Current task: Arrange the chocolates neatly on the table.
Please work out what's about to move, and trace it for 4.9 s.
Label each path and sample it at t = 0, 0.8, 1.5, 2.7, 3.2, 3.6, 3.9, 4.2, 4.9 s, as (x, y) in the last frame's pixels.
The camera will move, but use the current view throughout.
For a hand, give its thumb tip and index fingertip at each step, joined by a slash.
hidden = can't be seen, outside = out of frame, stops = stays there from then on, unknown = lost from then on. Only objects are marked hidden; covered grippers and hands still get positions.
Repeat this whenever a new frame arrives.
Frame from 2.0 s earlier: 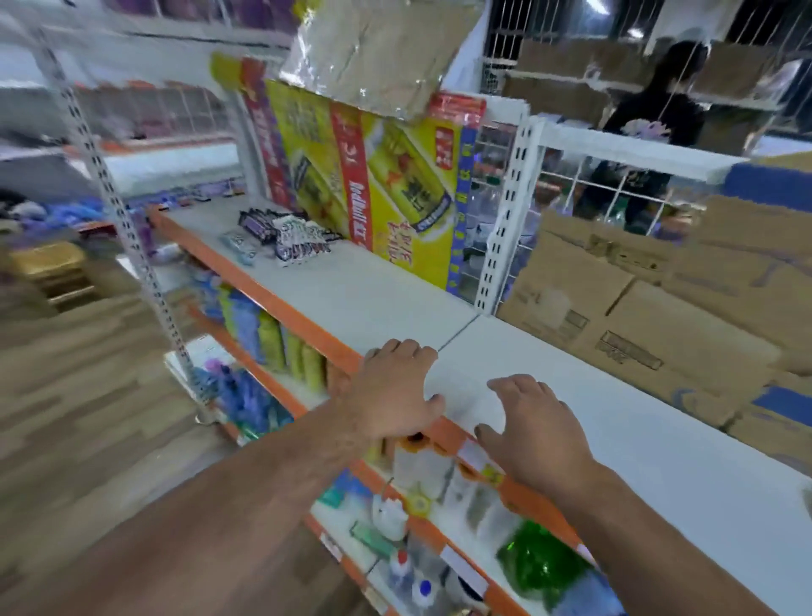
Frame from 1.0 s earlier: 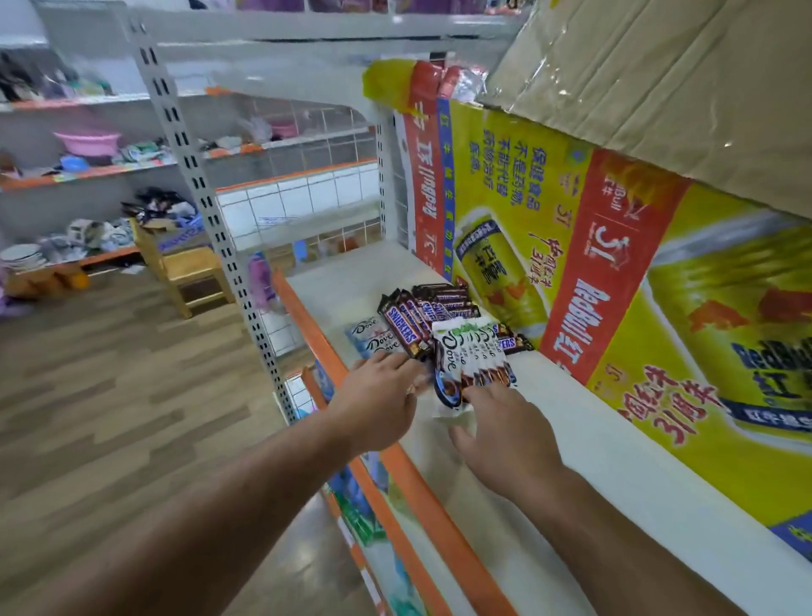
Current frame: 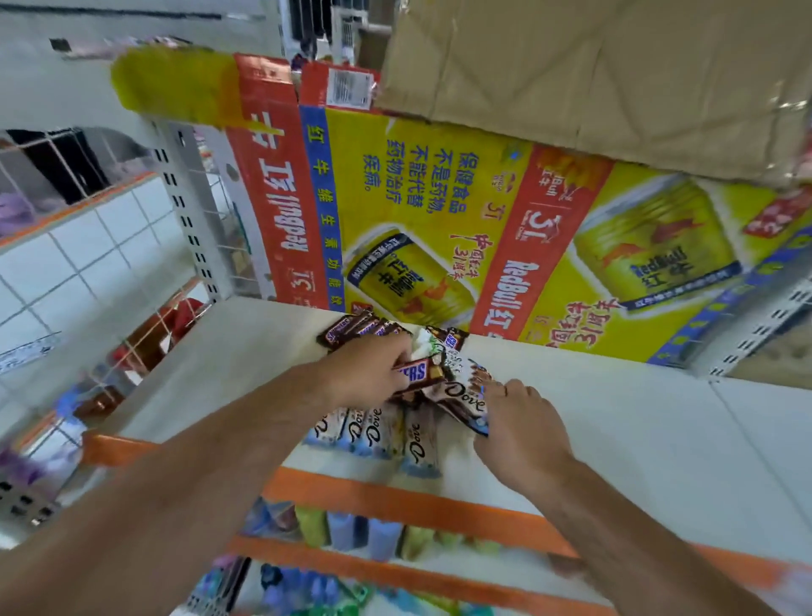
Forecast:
brown Snickers bar: (403, 375) (749, 455) outside outside outside outside outside stops
white Dove bar with blue end: (467, 401) outside outside outside outside outside outside outside outside
left hand: (408, 377)/(403, 368) (723, 476)/(746, 442) outside outside outside outside outside outside outside
right hand: (482, 427)/(487, 394) outside outside outside outside outside outside outside outside

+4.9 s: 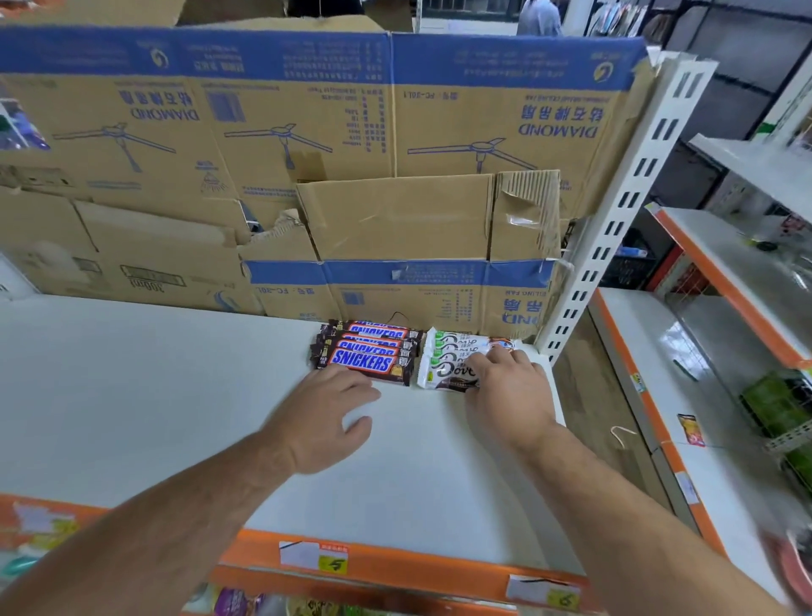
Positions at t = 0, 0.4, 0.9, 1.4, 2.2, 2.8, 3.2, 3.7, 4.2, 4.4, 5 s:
left hand: (367, 416)/(377, 394) (364, 418)/(370, 396) (188, 438)/(198, 377) outside outside outside outside outside outside outside outside
right hand: (483, 399)/(478, 383) (464, 419)/(463, 397) (219, 455)/(247, 408) outside outside outside outside outside outside outside outside

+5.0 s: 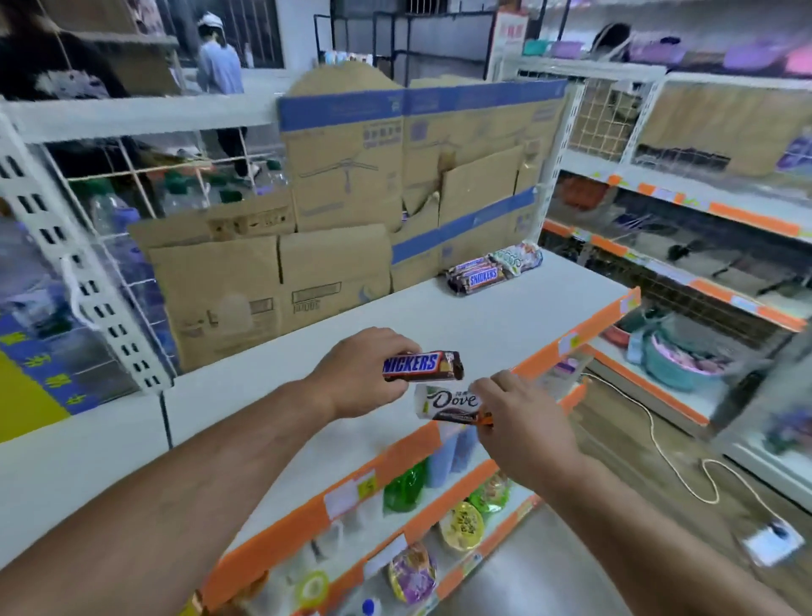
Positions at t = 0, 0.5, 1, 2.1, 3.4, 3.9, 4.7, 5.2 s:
brown Snickers bar: (412, 366) (484, 284) (492, 277) (487, 282) stops
white Dove bar with orange end: (458, 404) (509, 324) (532, 296) (531, 265) (523, 266) stops
left hand: (403, 380)/(417, 351) (480, 298)/(482, 281) (493, 287)/(489, 275) (523, 297)/(513, 290) (531, 298)/(514, 291) (417, 384)/(387, 353) outside outside
right hand: (492, 436)/(477, 405) (531, 338)/(515, 323) (550, 305)/(532, 294) (547, 271)/(529, 262) (549, 296)/(536, 285) (457, 380)/(429, 342) outside outside

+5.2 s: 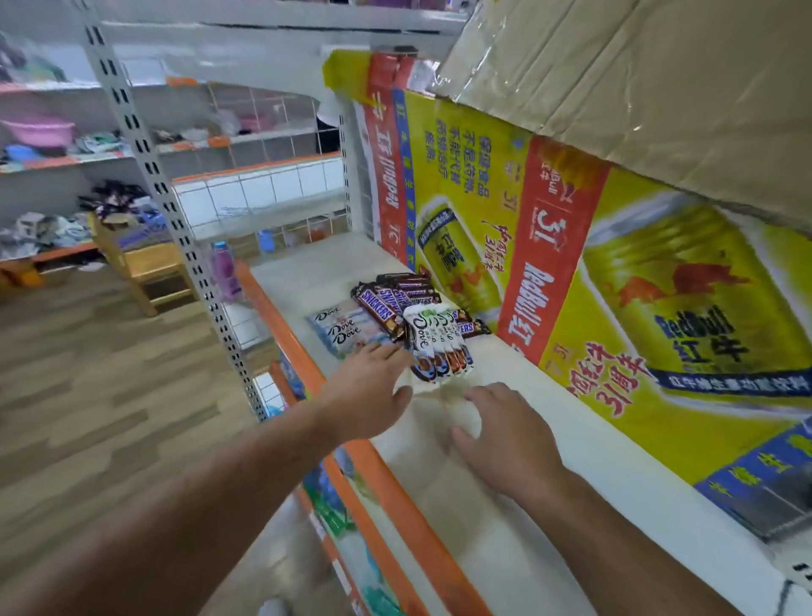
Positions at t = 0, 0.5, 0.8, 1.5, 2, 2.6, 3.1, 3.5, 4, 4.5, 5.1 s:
brown Snickers bar: (381, 310) (375, 304) (373, 308) (425, 355) outside hidden hidden hidden hidden hidden hidden
white Dove bar with blue end: (422, 343) (405, 326) (405, 329) (435, 424) outside hidden hidden hidden hidden hidden hidden
left hand: (411, 383)/(414, 354) (374, 327)/(389, 303) (374, 317)/(377, 303) (408, 371)/(435, 350) outside unknown
right hand: (452, 420)/(463, 389) (391, 357)/(427, 347) (392, 358)/(426, 352) (452, 471)/(462, 437) outside unknown

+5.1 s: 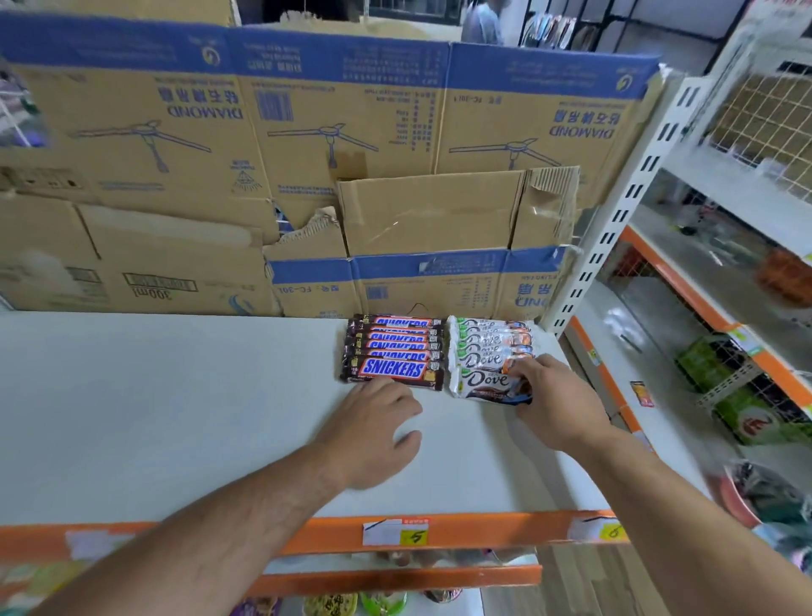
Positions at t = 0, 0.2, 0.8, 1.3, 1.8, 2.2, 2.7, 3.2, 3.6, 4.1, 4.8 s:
left hand: (419, 428)/(421, 409) (420, 428)/(422, 408) (419, 429)/(418, 408) (420, 436)/(409, 409) (151, 484)/(151, 418) outside outside outside outside outside outside
right hand: (523, 406)/(510, 377) (520, 399)/(510, 365) (507, 389)/(502, 366) (476, 423)/(479, 400) (219, 485)/(235, 417) outside outside outside outside outside outside

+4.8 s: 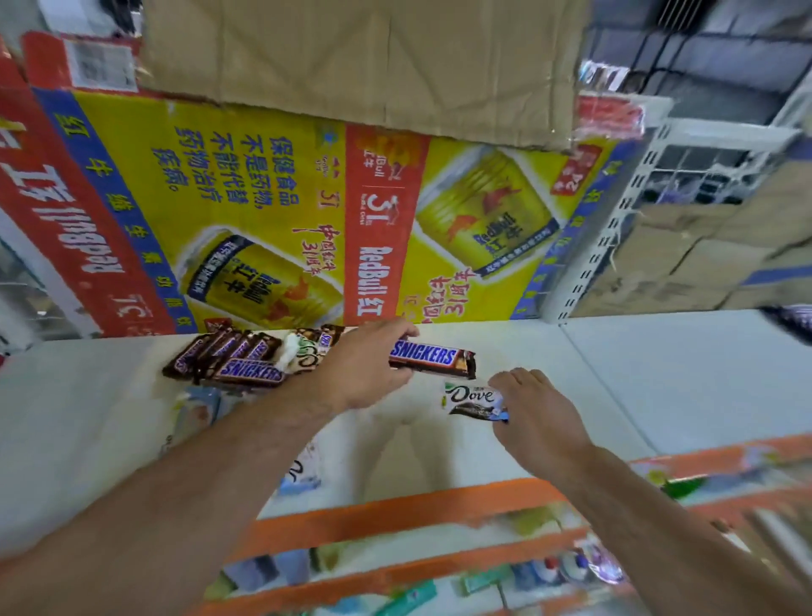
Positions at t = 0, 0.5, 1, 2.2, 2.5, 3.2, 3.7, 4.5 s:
brown Snickers bar: (425, 356) (658, 400) outside outside outside outside stops
white Dove bar with blue end: (480, 401) (753, 463) outside outside outside outside outside outside
left hand: (411, 368)/(417, 334) (654, 417)/(653, 391) outside outside outside outside outside outside
right hand: (503, 420)/(491, 390) (758, 478)/(740, 446) outside outside outside outside outside outside

